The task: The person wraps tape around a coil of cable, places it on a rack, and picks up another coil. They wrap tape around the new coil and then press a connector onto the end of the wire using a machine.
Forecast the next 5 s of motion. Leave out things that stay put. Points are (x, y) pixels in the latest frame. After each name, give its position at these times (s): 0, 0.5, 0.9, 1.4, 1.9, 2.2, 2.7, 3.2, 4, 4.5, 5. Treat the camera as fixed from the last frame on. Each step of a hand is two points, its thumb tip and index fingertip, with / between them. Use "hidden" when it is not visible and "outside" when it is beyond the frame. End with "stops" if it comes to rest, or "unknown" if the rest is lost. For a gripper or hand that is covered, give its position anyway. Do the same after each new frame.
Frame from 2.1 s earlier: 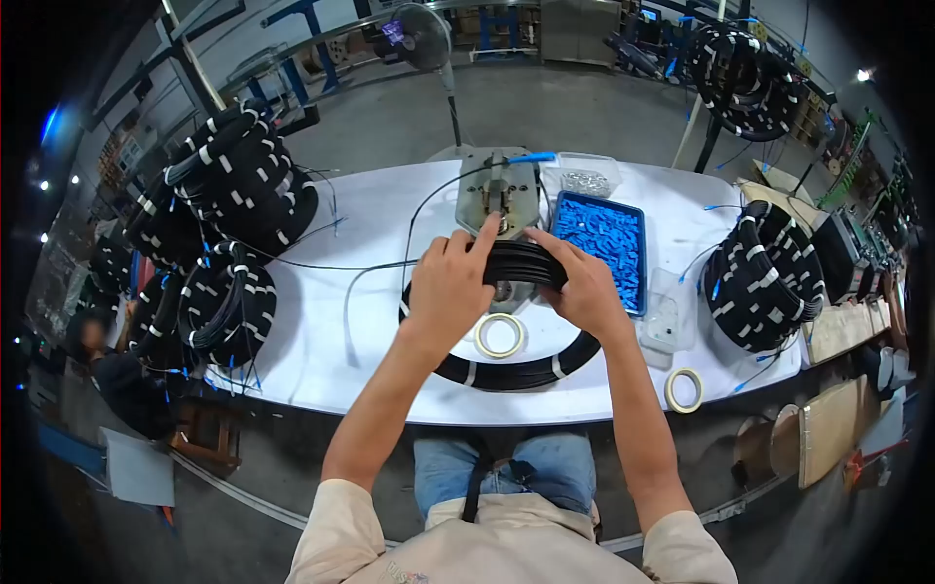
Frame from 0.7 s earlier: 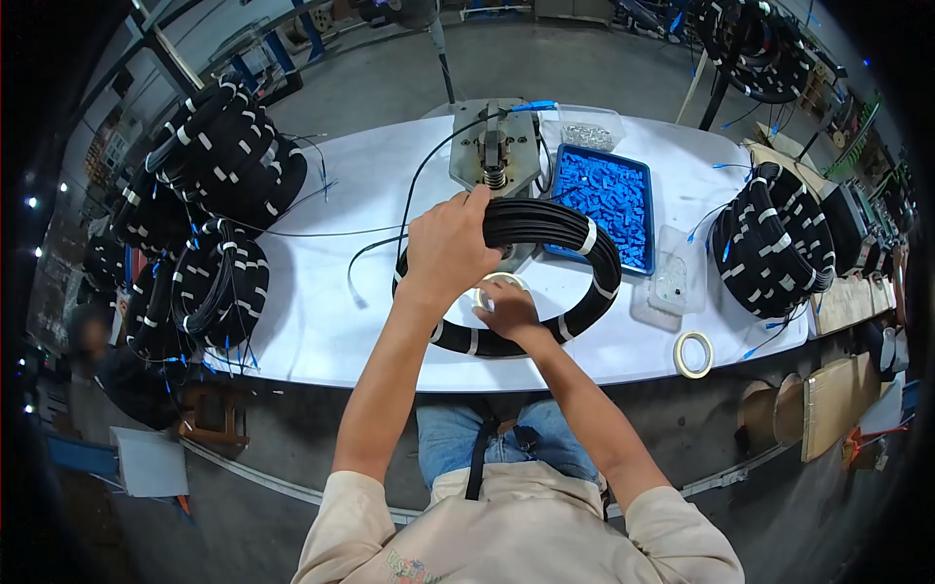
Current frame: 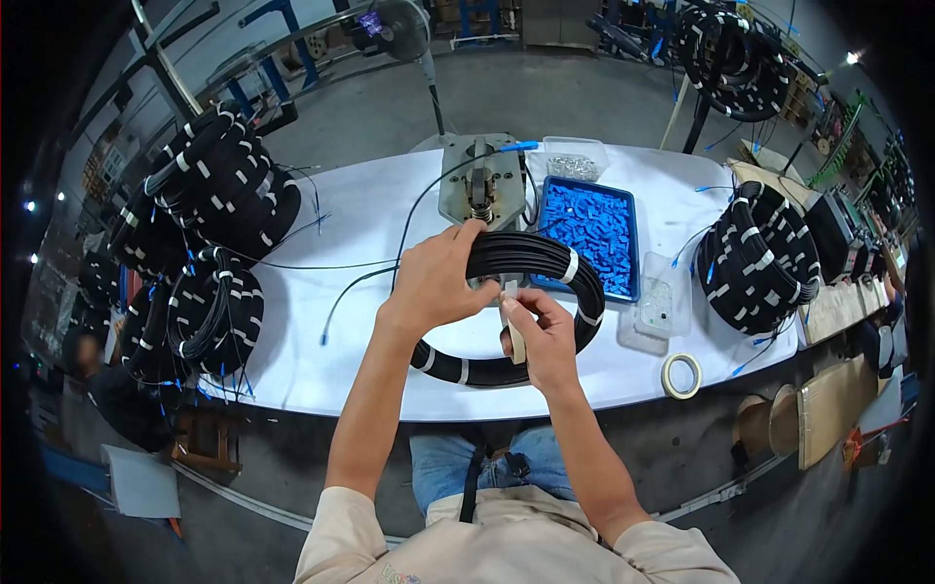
roll of masking tape: (514, 327) (496, 318) (495, 302) (494, 272) (491, 221) (493, 224) (498, 197) (515, 176) (538, 308) (533, 323) (517, 336)
left hand: (483, 276)/(479, 228) (496, 267)/(478, 228) (492, 260)/(475, 234) (489, 277)/(470, 237) (506, 280)/(498, 242) (513, 286)/(499, 247) (516, 281)/(451, 190) (520, 274)/(477, 233) (495, 254)/(489, 221) (492, 245)/(491, 222) (484, 236)/(486, 223)
right hand: (507, 303)/(501, 301) (492, 279)/(484, 285) (493, 292)/(487, 287) (474, 290)/(479, 269) (491, 332)/(501, 316) (514, 214)/(533, 224) (498, 203)/(489, 180) (514, 194)/(535, 133) (533, 374)/(540, 251) (523, 377)/(540, 262) (505, 388)/(518, 283)

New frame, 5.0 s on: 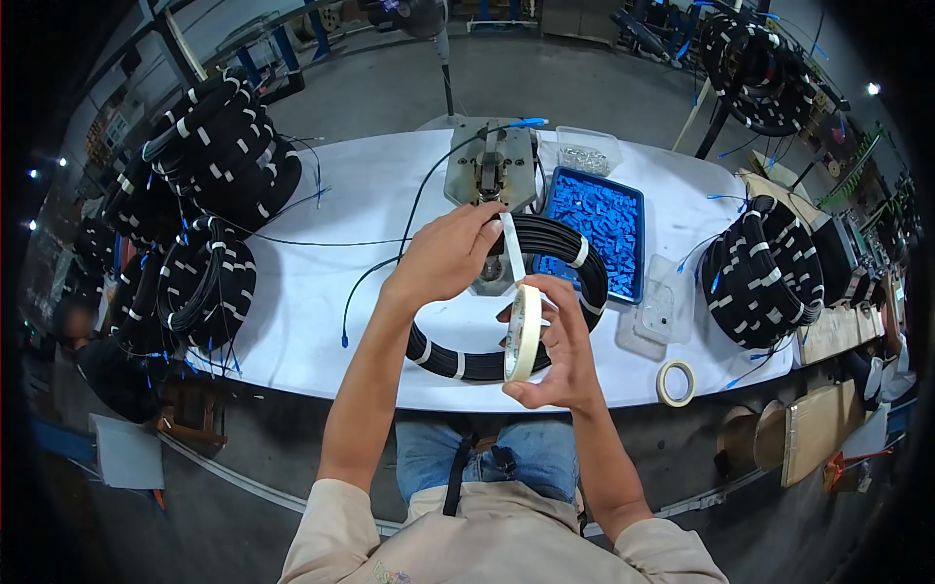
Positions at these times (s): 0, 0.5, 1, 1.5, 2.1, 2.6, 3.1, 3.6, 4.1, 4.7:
black cable coil with white tape bands: (503, 298) (506, 298) (499, 305) (498, 311) (514, 316) (514, 313) (503, 314) (479, 320) (519, 311) (529, 314)
roll of masking tape: (522, 336) (494, 316) (494, 269) (493, 279) (485, 300) (496, 306) (512, 308) (516, 316) stops
left hand: (494, 225)/(496, 210) (510, 257)/(494, 208) (485, 265)/(480, 218) (487, 275)/(481, 218) (511, 289)/(493, 235) (501, 277)/(496, 230) (483, 273)/(496, 235) (484, 284)/(487, 237) (454, 305)/(447, 291) (462, 306)/(453, 292)
right hand: (504, 389)/(527, 279) (478, 359)/(506, 276) (508, 283)/(510, 255) (495, 277)/(493, 259) (511, 275)/(506, 258) (498, 280)/(494, 281) (499, 320)/(499, 294) (544, 264)/(547, 227) (592, 278)/(606, 246) (608, 308)/(617, 294)

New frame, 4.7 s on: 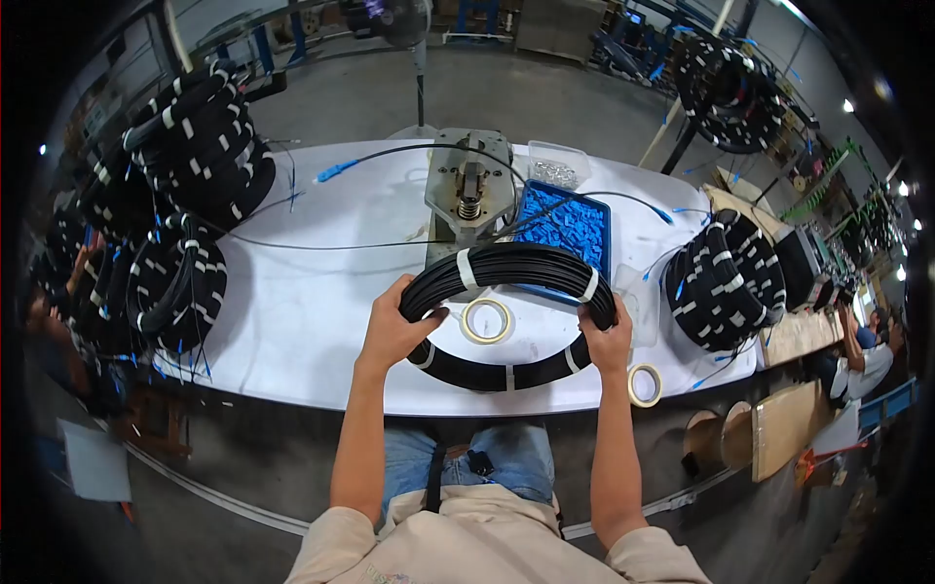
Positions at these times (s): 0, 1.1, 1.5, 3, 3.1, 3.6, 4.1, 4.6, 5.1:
black cable coil with white tape bands: (507, 317) (546, 323) (530, 326) (725, 172) (742, 147) (747, 100) (734, 103) (732, 104) (733, 111)
left hand: (443, 308)/(435, 295) (477, 310)/(475, 293) (450, 323)/(445, 311) (673, 148)/(663, 142) (694, 121)/(686, 116) (712, 68)/(709, 67) (701, 75)/(700, 78) (702, 91)/(682, 90) (604, 216)/(601, 220)
right hand: (580, 312)/(589, 299) (611, 342)/(623, 329) (596, 341)/(611, 323) (768, 221)/(772, 215) (786, 192)/(791, 186) (784, 136)/(790, 136) (770, 136)/(775, 136) (762, 145)/(771, 152) (722, 186)/(721, 182)

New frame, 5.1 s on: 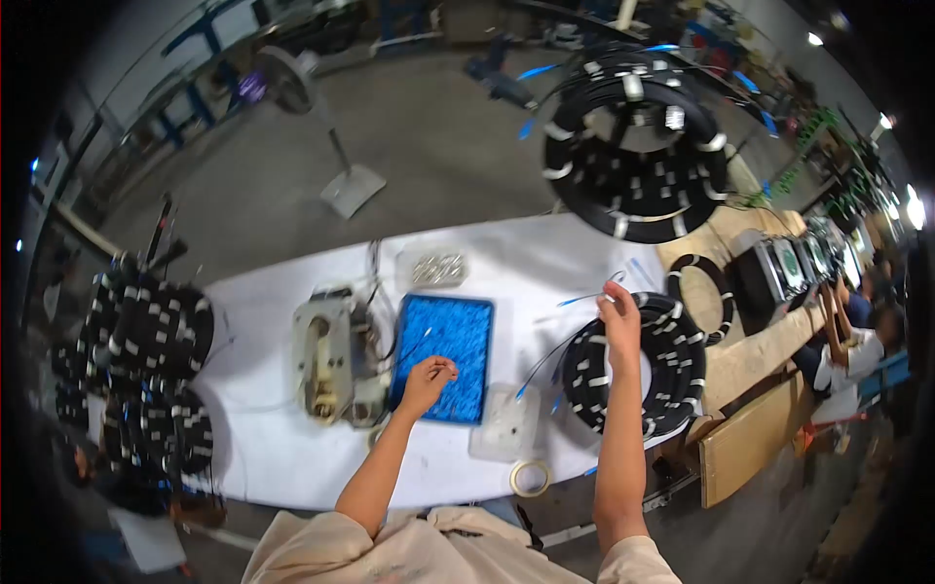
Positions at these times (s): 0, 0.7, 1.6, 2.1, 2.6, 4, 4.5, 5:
roll of masking tape: (377, 439) (377, 439) (441, 470) (534, 478) (533, 467) (526, 462) stops
left hand: (451, 367)/(452, 367) (353, 466)/(355, 463) (424, 485)/(424, 462) (516, 501)/(521, 475) (515, 479)/(513, 461) (304, 479)/(309, 476) (205, 489)/(210, 486) (160, 458)/(166, 474)
right hand: (601, 301)/(606, 286) (401, 455)/(408, 436) (452, 484)/(462, 467) (540, 493)/(553, 483) (542, 480)/(553, 464) (331, 469)/(333, 463) (254, 444)/(257, 440) (178, 414)/(189, 402)

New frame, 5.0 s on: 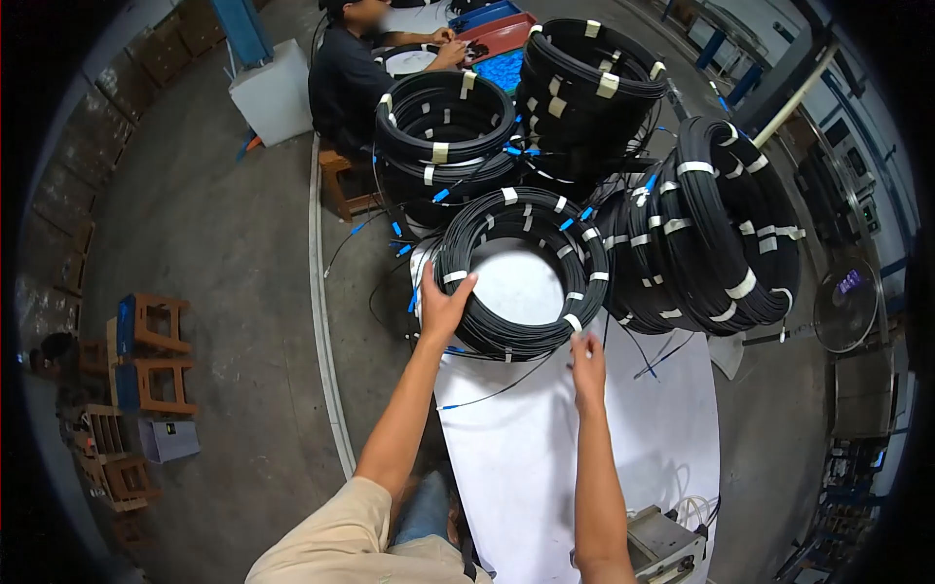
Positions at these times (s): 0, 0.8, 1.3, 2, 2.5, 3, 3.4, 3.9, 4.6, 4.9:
black cable coil with white tape bands: (522, 266) (527, 267) (525, 308) (546, 491) (523, 531) (516, 532) (516, 521) (560, 557) (609, 572) (609, 577)
left hand: (472, 277)/(430, 263) (466, 265)/(449, 240) (458, 321)/(435, 294) (493, 501)/(488, 501) (481, 531)/(467, 533) (485, 528)/(466, 515) (498, 500)/(507, 480) (519, 552)/(524, 541) outside/(553, 568) outside/(549, 580)
right hand: (574, 336)/(584, 335) (572, 306)/(602, 296) (582, 356)/(598, 340) (599, 526)/(616, 512) (562, 556)/(580, 548) (537, 565)/(565, 564) (524, 570)/(547, 572) outside outside outside

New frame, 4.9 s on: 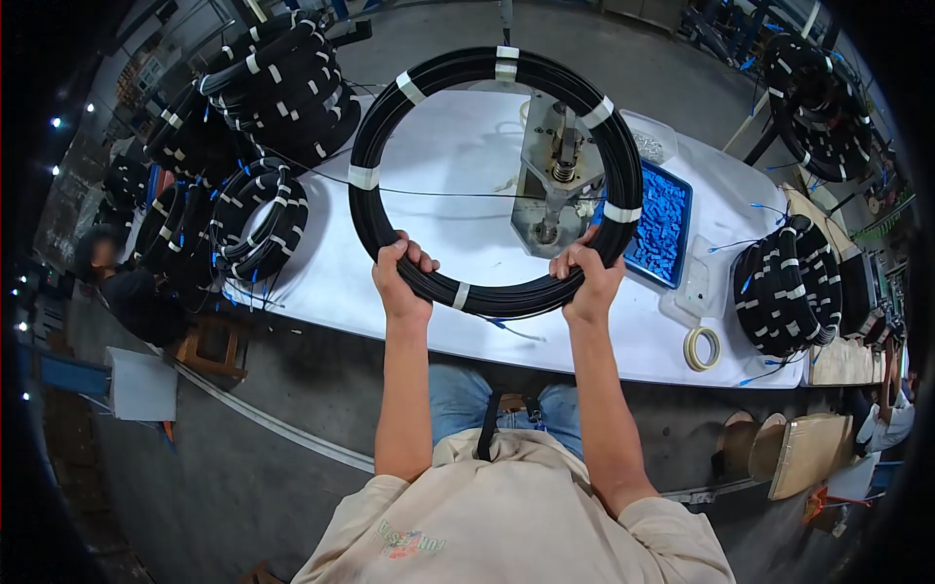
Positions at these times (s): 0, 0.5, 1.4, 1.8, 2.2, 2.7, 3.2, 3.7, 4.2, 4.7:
black cable coil with white tape bands: (495, 181) (475, 240) (480, 302) (476, 280) (474, 290) (475, 298) (480, 295) (477, 292) (464, 299) (462, 296)
left hand: (400, 243)/(405, 234) (407, 294)/(408, 295) (429, 332)/(430, 337) (441, 321)/(431, 322) (433, 319)/(433, 323) (438, 337)/(436, 338) (452, 345)/(461, 345) (451, 339)/(454, 341) (420, 333)/(423, 339) (419, 324)/(422, 330)
right hand: (574, 246)/(584, 237) (548, 276)/(554, 269) (534, 307)/(537, 310) (525, 295)/(529, 300) (519, 307)/(522, 313) (533, 314)/(532, 322) (539, 312)/(537, 320) (530, 317)/(539, 318) (521, 303)/(544, 272) (526, 304)/(546, 274)

